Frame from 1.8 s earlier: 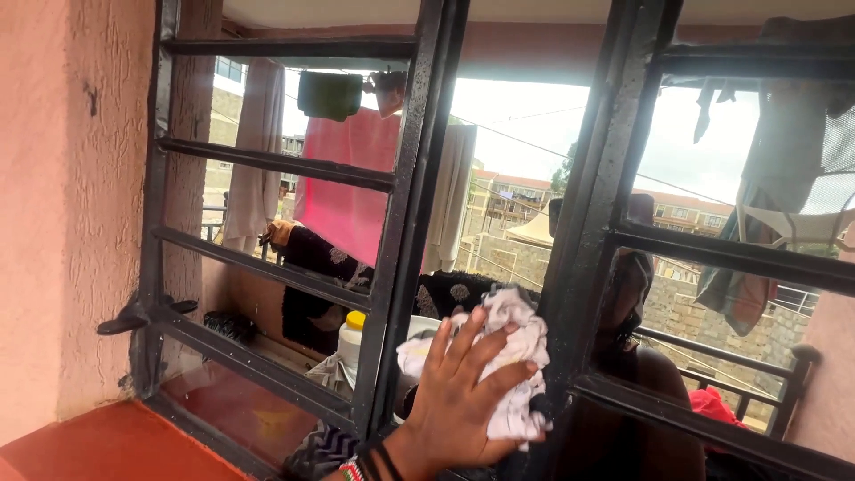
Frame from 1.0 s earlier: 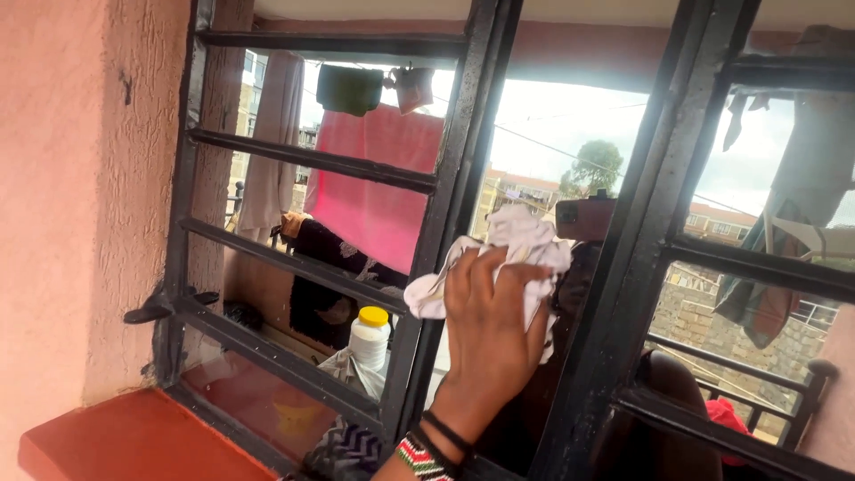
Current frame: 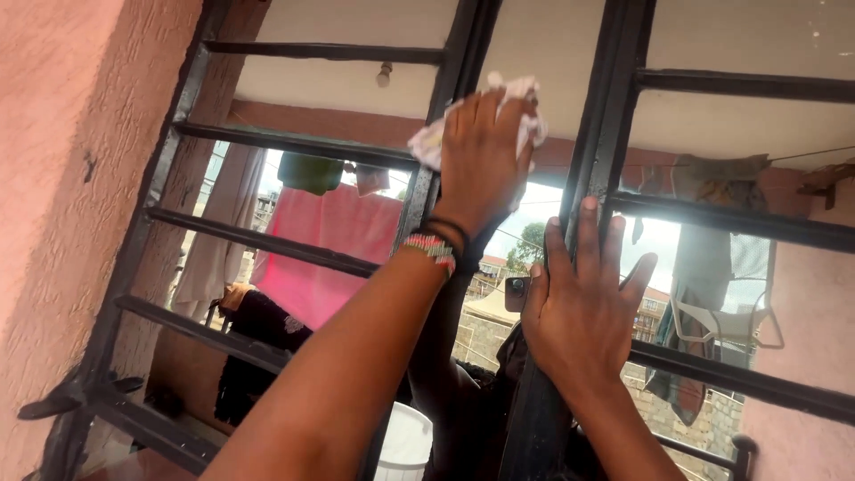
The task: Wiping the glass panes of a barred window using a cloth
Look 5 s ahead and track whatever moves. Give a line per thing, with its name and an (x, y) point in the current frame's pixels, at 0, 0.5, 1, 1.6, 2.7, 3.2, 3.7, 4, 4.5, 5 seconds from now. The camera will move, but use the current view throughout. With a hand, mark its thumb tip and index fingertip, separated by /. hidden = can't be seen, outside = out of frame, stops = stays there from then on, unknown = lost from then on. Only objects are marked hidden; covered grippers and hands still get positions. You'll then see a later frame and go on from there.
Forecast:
white cleaning cloth: (488, 123) (499, 297) (552, 100) (525, 45) outside (483, 226) (476, 403) (482, 281) (501, 200) (402, 463)
left hand: (527, 134)/(528, 114) (547, 329)/(546, 300) (603, 106)/(603, 91) (572, 23)/(558, 6) outside (548, 227)/(542, 199) (524, 431)/(520, 407) (538, 280)/(530, 248) (553, 198)/(535, 176) outside/(435, 461)
right hand: (538, 267)/(554, 220) (586, 264)/(598, 216) (590, 263)/(602, 222) (566, 197)/(592, 149) unknown

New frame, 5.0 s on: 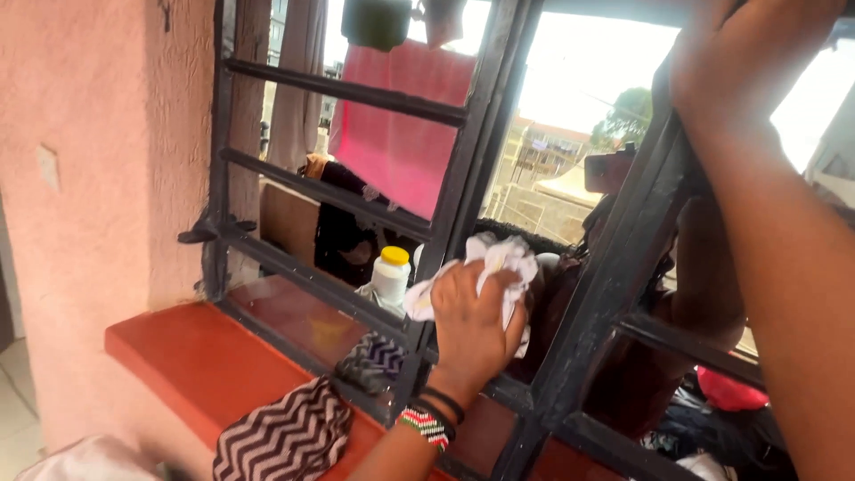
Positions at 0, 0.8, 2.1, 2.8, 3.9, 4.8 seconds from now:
white cleaning cloth: (481, 278) (411, 392) (406, 410) (403, 453) outside outside
left hand: (520, 299)/(511, 278) (447, 403)/(438, 383) (434, 407)/(429, 390) (427, 472)/(423, 459) outside outside/(532, 455)

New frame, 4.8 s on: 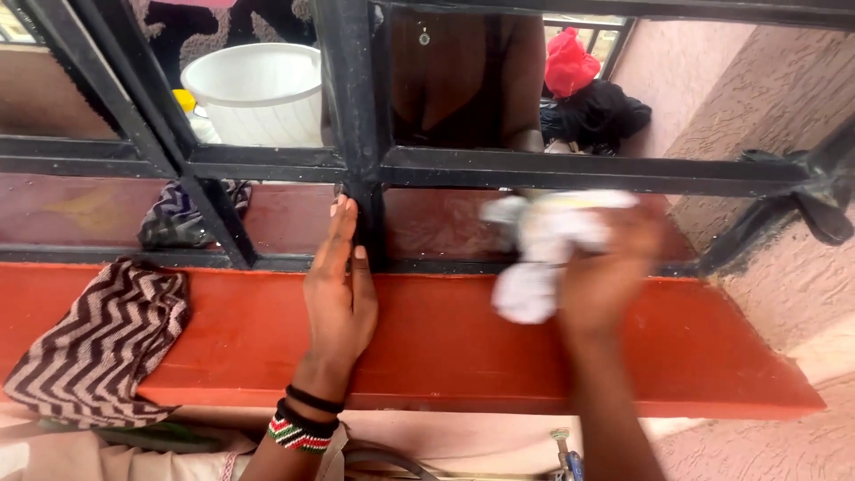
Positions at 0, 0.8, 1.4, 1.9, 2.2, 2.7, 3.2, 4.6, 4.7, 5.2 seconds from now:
white cleaning cloth: (550, 247) (424, 260) (655, 276) (461, 422) (581, 329) (602, 321) (453, 347) (652, 317) (654, 315) (502, 474)
left hand: (354, 247)/(355, 200) (347, 259)/(356, 219) (356, 257)/(365, 223) (357, 259)/(363, 227) (359, 264)/(369, 233) (300, 268)/(299, 243) (131, 350)/(142, 325) (358, 355)/(369, 340) (311, 361)/(327, 348) (143, 381)/(107, 379)
right hand: (573, 219)/(600, 215) (403, 275)/(379, 269) (633, 283)/(618, 266) (500, 387)/(470, 341) (638, 293)/(634, 271) (576, 339)/(563, 314) (484, 401)/(441, 350) (614, 318)/(628, 303) (617, 324)/(637, 299) (537, 480)/(500, 463)

